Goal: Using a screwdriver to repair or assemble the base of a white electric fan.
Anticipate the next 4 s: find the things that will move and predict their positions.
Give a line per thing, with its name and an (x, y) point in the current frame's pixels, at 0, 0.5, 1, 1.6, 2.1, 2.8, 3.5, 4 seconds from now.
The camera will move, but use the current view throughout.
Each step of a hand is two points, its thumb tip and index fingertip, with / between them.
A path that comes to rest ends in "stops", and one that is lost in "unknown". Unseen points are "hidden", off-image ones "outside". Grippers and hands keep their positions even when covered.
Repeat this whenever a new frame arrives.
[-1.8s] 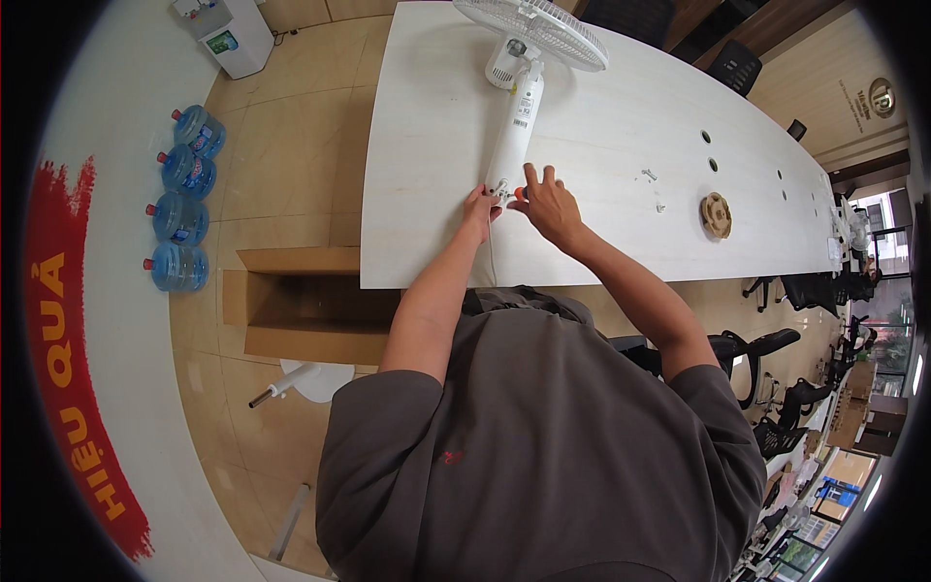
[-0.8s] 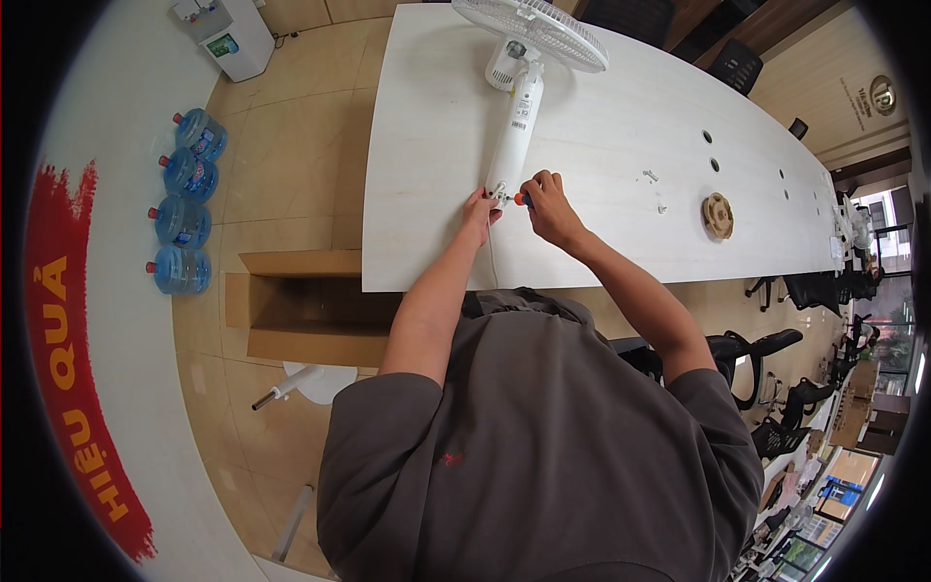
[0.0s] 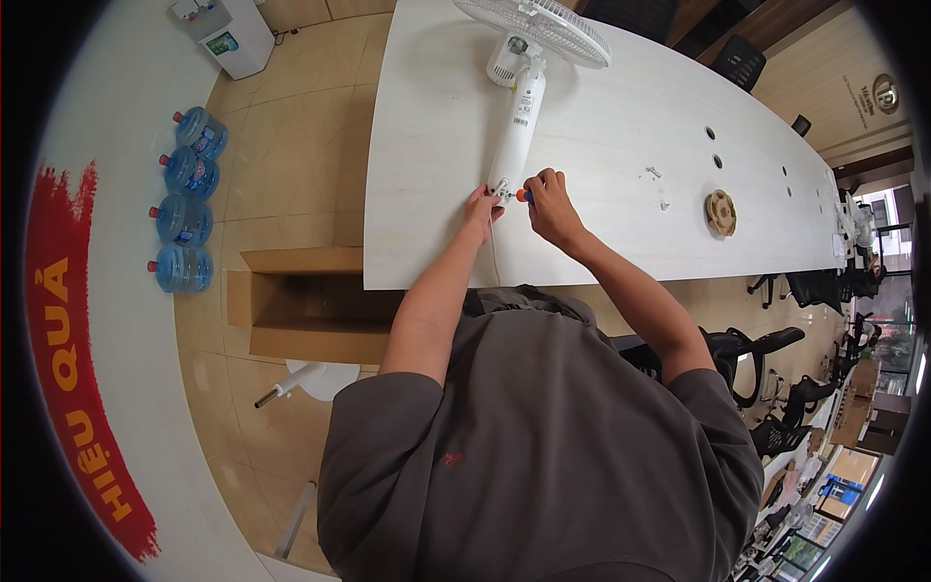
right hand: (537, 200)/(528, 188) (522, 197)/(527, 188) (531, 199)/(526, 185) (520, 194)/(522, 176) (534, 197)/(541, 188) (526, 195)/(532, 189) (530, 199)/(521, 193) (530, 196)/(550, 197)

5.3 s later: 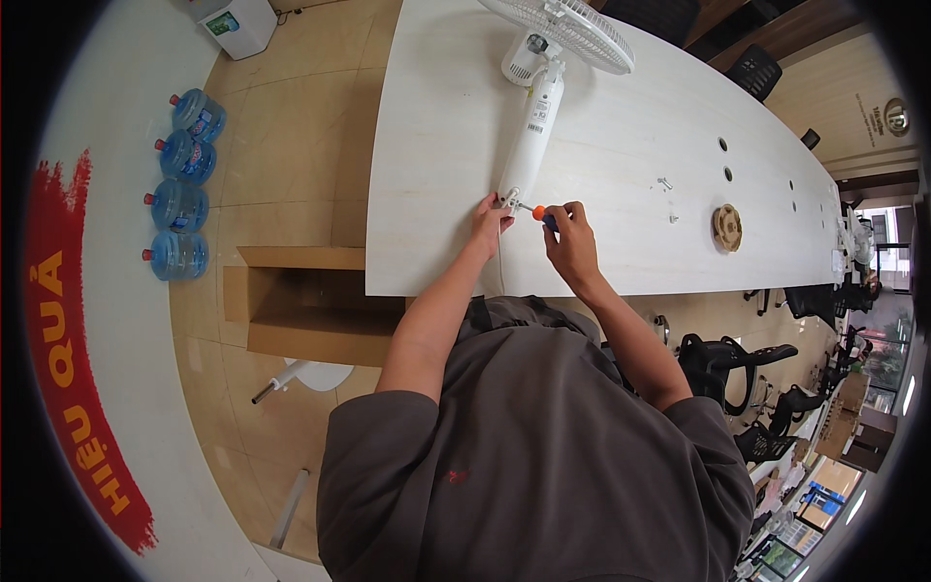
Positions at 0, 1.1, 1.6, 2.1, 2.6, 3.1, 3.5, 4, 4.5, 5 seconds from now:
right hand: (549, 227)/(548, 212) (546, 217)/(534, 206) (536, 207)/(547, 182) (548, 205)/(548, 184) (550, 214)/(550, 200) (543, 212)/(544, 200) (535, 208)/(539, 195) (531, 213)/(529, 198) (543, 207)/(545, 192) (551, 218)/(547, 209)

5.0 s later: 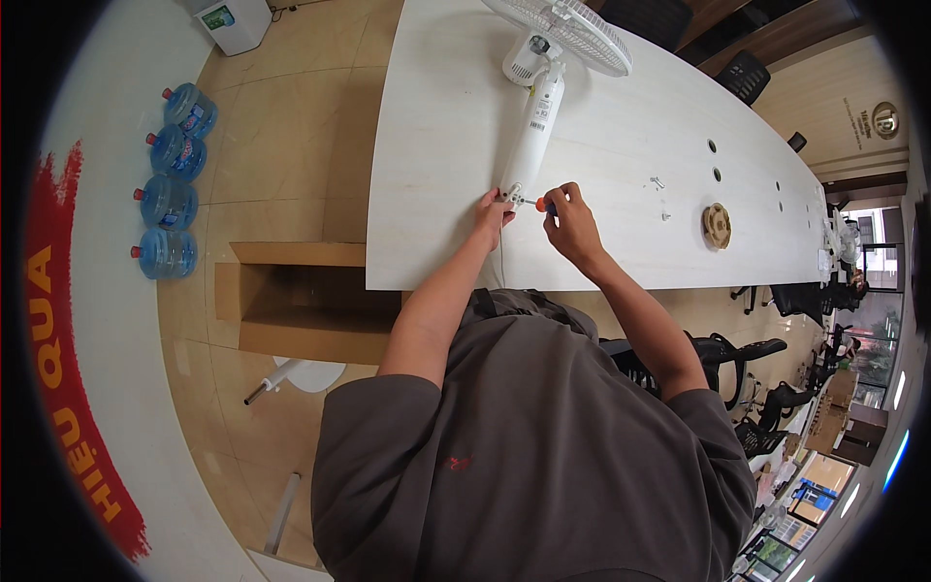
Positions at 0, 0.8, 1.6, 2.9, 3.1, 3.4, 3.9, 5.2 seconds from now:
right hand: (551, 213)/(548, 204) (540, 213)/(535, 202) (533, 209)/(545, 200) (542, 207)/(542, 186) (539, 199)/(541, 176) (538, 203)/(541, 177) (549, 209)/(548, 190) (537, 203)/(543, 184)

